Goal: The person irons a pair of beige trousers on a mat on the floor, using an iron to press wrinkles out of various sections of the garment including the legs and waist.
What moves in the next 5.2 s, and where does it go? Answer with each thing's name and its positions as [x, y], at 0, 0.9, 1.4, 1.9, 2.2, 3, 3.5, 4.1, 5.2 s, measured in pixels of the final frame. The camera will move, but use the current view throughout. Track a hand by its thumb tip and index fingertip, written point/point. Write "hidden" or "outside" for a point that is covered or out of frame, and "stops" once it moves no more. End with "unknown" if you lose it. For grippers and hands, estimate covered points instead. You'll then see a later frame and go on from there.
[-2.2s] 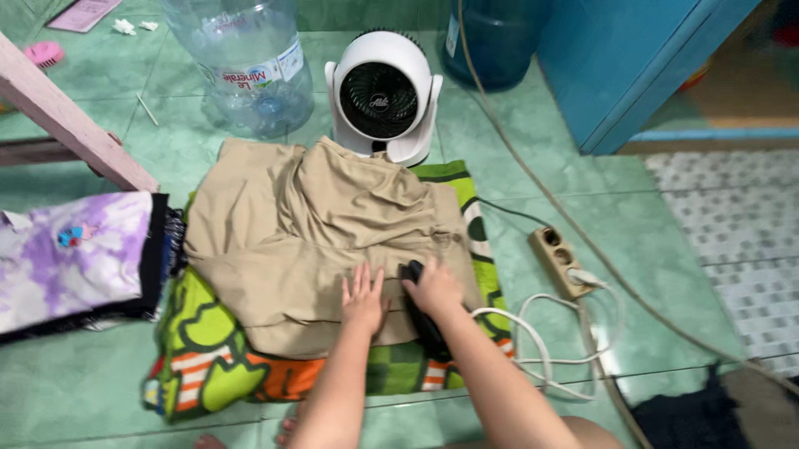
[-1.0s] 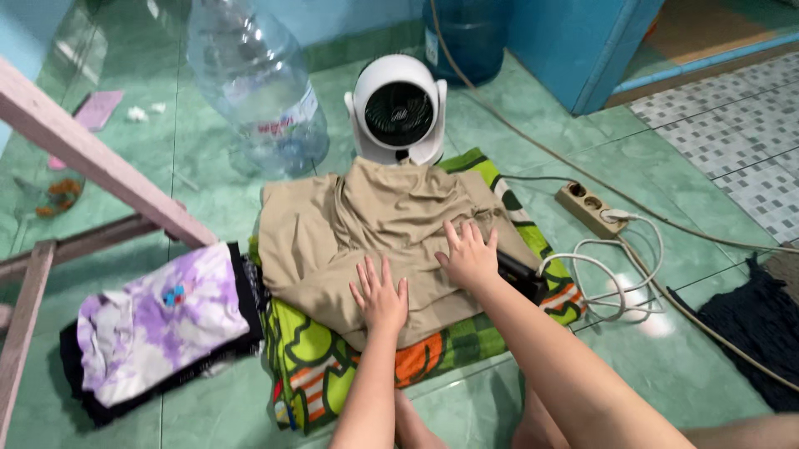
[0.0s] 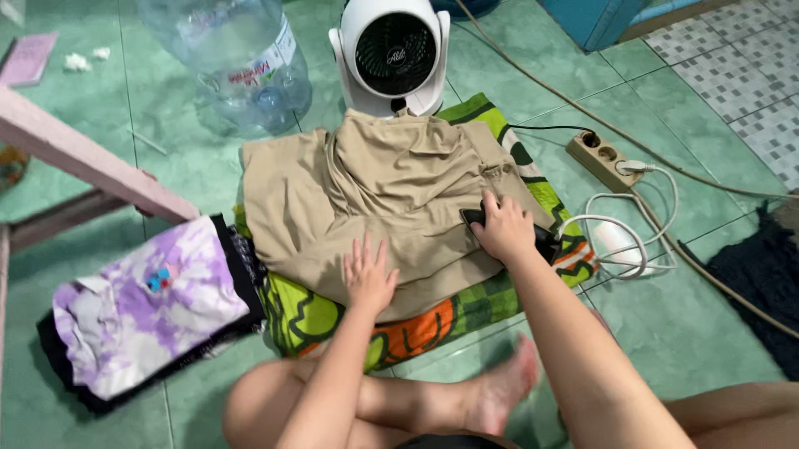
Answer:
black clothes iron: [512, 237] [491, 236] [490, 236] [490, 232] [489, 231] [474, 234] [476, 236] [485, 253] [517, 230]
beige trousers: [377, 212] [383, 222] [378, 221] [377, 225] [376, 224] [380, 229] stops
left hand: [396, 272]/[382, 240] [342, 285]/[332, 270] [298, 280]/[282, 288] [358, 287]/[338, 269] [347, 254]/[329, 238] [438, 275]/[427, 250] [425, 271]/[426, 264] [424, 263]/[418, 255] [419, 269]/[410, 270]
right hand: [474, 228]/[488, 191] [476, 223]/[501, 217] [475, 220]/[501, 214] [476, 219]/[501, 213] [476, 219]/[502, 214] [462, 216]/[489, 214] [463, 220]/[491, 218] [473, 241]/[498, 236] [503, 213]/[528, 215]

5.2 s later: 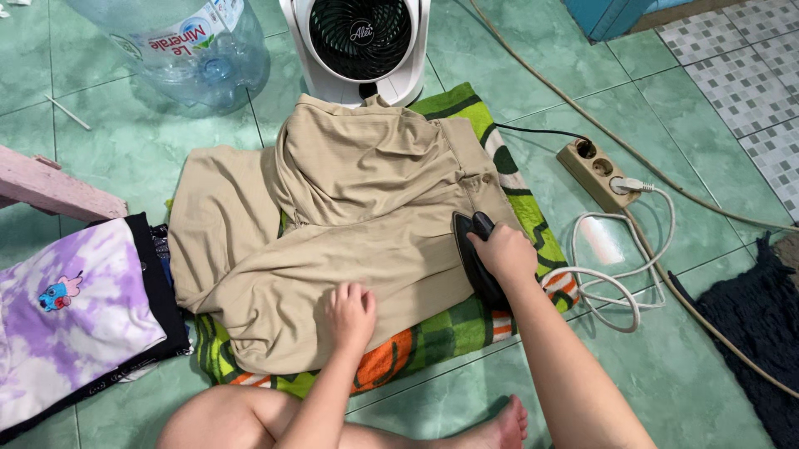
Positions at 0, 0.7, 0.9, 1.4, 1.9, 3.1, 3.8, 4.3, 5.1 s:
black clothes iron: [482, 259] [481, 261] [481, 261] [480, 261] [480, 260] [443, 266] [438, 275] [428, 271] [414, 288]
left hand: [371, 294]/[362, 294] [385, 256]/[381, 253] [383, 258]/[379, 253] [385, 256]/[381, 251] [381, 265]/[385, 258] [367, 274]/[369, 253] [361, 292]/[345, 262] [356, 292]/[341, 263] [342, 297]/[333, 275]
right hand: [468, 237]/[497, 239] [467, 239]/[496, 242] [468, 239]/[497, 241] [467, 240]/[496, 242] [467, 239]/[495, 242] [428, 247]/[456, 246] [423, 257]/[451, 257] [413, 252]/[440, 251] [398, 267]/[425, 266]

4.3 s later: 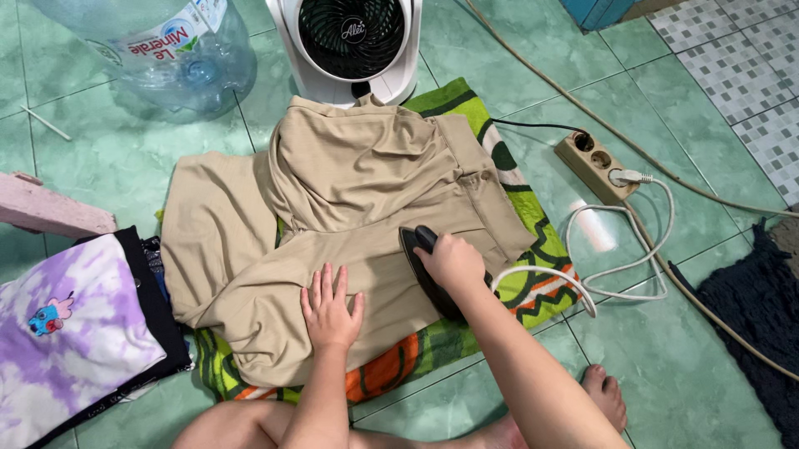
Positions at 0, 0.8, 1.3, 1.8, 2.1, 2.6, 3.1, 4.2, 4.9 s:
black clothes iron: [432, 271] [419, 289] [418, 289] [414, 292] [408, 282] [415, 286] [422, 285] [466, 258] [452, 259]
left hand: [359, 295]/[342, 266] [345, 300]/[334, 278] [328, 296]/[308, 282] [339, 295]/[344, 290] [342, 300]/[345, 292] [393, 289]/[382, 253] [397, 292]/[385, 254] [425, 274]/[410, 243] [381, 278]/[358, 254]
right hand: [415, 252]/[442, 250] [401, 268]/[428, 265] [401, 268]/[430, 264] [397, 271]/[428, 268] [392, 260]/[424, 258] [400, 263]/[431, 264] [407, 262]/[439, 264] [450, 241]/[481, 236] [429, 247]/[458, 241]

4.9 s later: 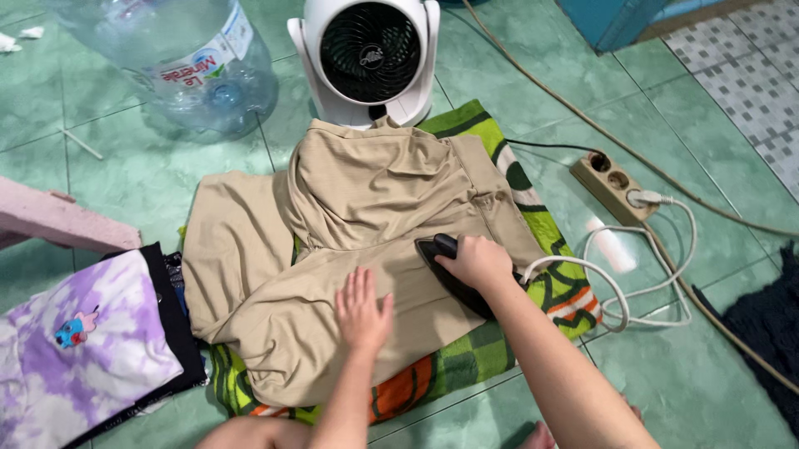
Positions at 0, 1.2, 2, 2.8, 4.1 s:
black clothes iron: [458, 274] [407, 262] [401, 262] [405, 275] [401, 312]
left hand: [389, 292]/[366, 268] [360, 314]/[339, 285] [360, 312]/[340, 286] [359, 313]/[340, 286] [343, 326]/[327, 298]
right hand: [436, 262]/[465, 256] [381, 267]/[402, 248] [375, 270]/[396, 249] [380, 281]/[402, 260] [377, 291]/[408, 285]

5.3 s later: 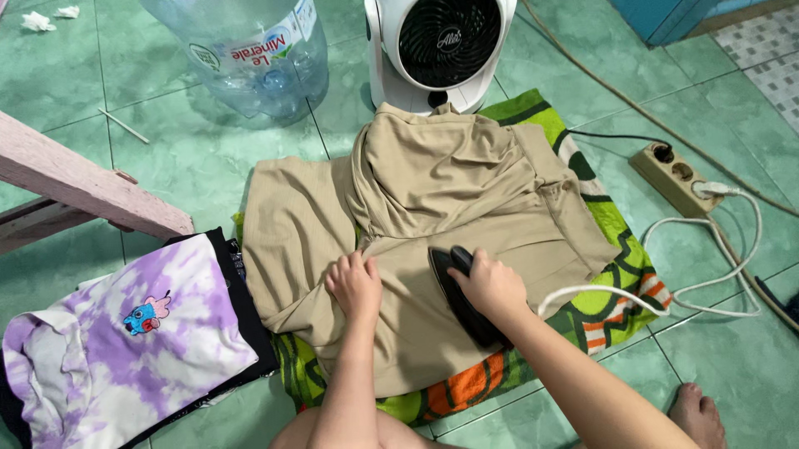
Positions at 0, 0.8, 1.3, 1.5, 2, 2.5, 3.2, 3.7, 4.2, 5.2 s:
black clothes iron: [467, 294] [478, 275] [525, 307] [510, 293] [605, 307] [699, 229] [680, 214] [698, 225] stops
beige trousers: [415, 244] [415, 244] [415, 244] [415, 244] [415, 244] [415, 244] [415, 244] [419, 242] [442, 231] [457, 238]
left hand: [372, 259]/[360, 252] [363, 264]/[353, 253] [457, 308]/[440, 271] [461, 312]/[443, 279] [537, 343]/[513, 299] [572, 297]/[573, 260] [578, 260]/[573, 250] [586, 261]/[579, 256] [464, 333]/[466, 300] [453, 265]/[431, 259]
right hand: [450, 272]/[480, 267] [459, 252]/[490, 247] [506, 288]/[535, 279] [492, 275]/[516, 263] [583, 288]/[603, 273] [757, 223]/[728, 231] [707, 240]/[695, 232] [594, 238]/[589, 249] [657, 190]/[655, 179] [592, 249]/[586, 247]

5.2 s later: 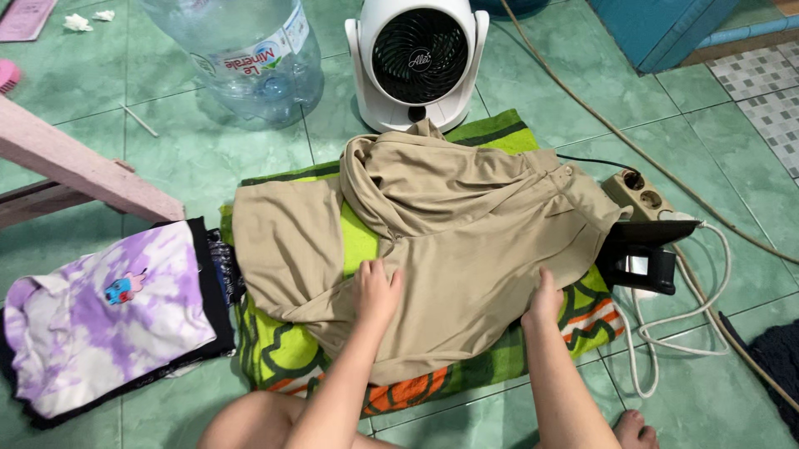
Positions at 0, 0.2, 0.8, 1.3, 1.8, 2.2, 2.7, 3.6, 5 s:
beige trousers: [421, 247] [418, 249] [407, 203] [404, 210] [408, 227] [408, 210] [383, 171] [394, 221] [397, 227]
left hand: [399, 271]/[382, 263] [398, 250]/[382, 252] [362, 127]/[358, 122] [390, 281]/[385, 271] [311, 311]/[305, 309] [290, 202]/[287, 204] [235, 250]/[212, 234] [317, 317]/[284, 301] [418, 300]/[403, 272]
right hand: [544, 269]/[543, 267] [541, 264]/[541, 262] [580, 195]/[578, 188] [502, 227]/[504, 230] [536, 258]/[527, 260] [575, 169]/[560, 166] [559, 188]/[563, 171] [520, 258]/[514, 262] [427, 301]/[435, 268]

